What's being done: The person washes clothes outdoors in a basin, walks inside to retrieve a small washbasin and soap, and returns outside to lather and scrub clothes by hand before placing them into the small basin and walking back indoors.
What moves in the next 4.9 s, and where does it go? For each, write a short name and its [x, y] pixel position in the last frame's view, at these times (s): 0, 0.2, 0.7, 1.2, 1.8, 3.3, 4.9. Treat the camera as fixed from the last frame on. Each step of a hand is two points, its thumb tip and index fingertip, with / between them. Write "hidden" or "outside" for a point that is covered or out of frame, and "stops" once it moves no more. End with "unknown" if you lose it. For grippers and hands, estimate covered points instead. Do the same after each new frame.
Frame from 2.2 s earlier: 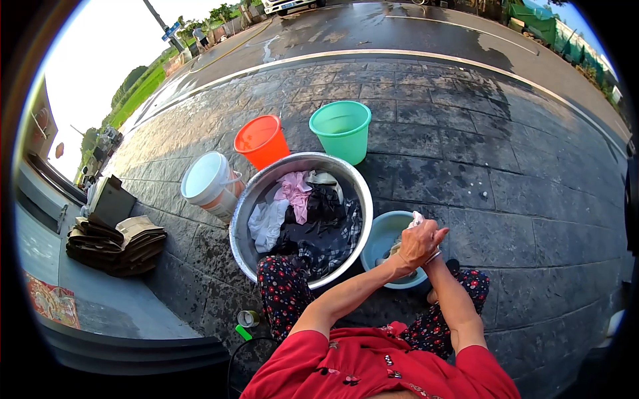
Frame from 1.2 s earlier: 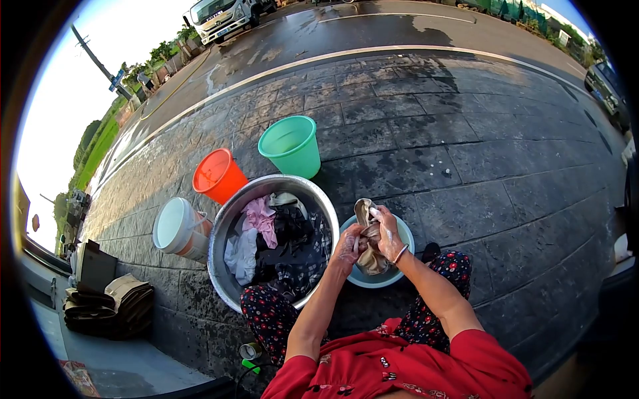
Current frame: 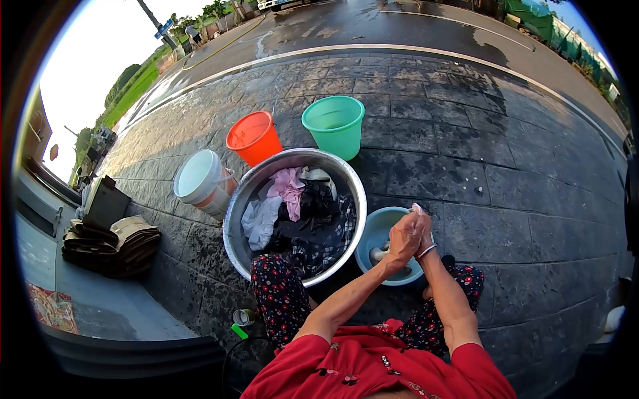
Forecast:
beige garment: [401, 251] [397, 249] [394, 234] [397, 255] [399, 257] [428, 218] hidden
white soap bar: hidden hidden hidden [383, 229] [380, 243] [382, 227] hidden
left hand: [424, 220]/[416, 226] [397, 204]/[395, 212] [382, 209]/[386, 214] [414, 209]/[413, 205] [384, 238]/[381, 237] [402, 227]/[399, 227] unknown
right hand: [417, 208]/[412, 218] [406, 210]/[398, 216] [411, 213]/[405, 215] [396, 229]/[400, 214] [409, 233]/[407, 240] [414, 225]/[420, 204] unknown

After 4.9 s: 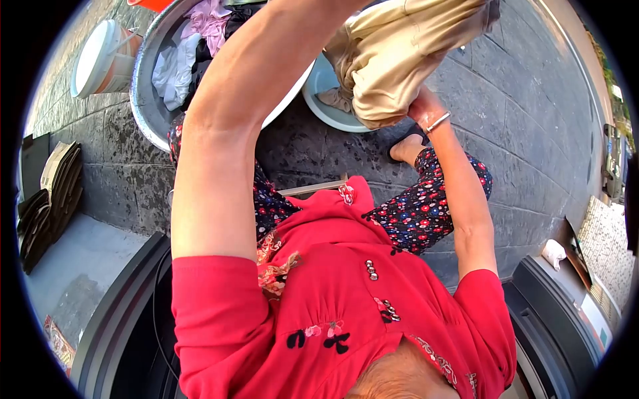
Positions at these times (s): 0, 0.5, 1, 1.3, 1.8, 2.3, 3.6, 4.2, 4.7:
beige garment: hidden [399, 65] [386, 48] [390, 47] [368, 62] [362, 67] [361, 100] stops
white soap bar: hidden [356, 79] hidden hidden hidden hidden [348, 93] [355, 85] [352, 102]

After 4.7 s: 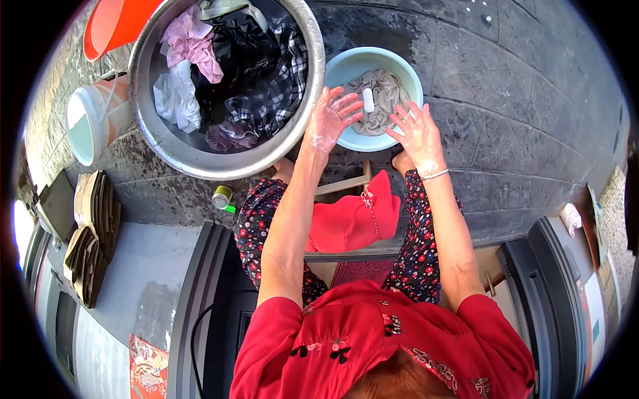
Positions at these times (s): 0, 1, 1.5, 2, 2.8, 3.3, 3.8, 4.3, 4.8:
left hand: [320, 89]/[339, 88] [262, 81]/[261, 97] [259, 72]/[256, 69] [267, 96]/[270, 89] [157, 79]/[159, 57] unknown
right hand: [425, 104]/[405, 102] [278, 61]/[270, 70] [274, 93]/[276, 92] [249, 88]/[246, 100] [166, 129]/[139, 143] [581, 196]/[577, 192] [594, 213]/[599, 191] unknown

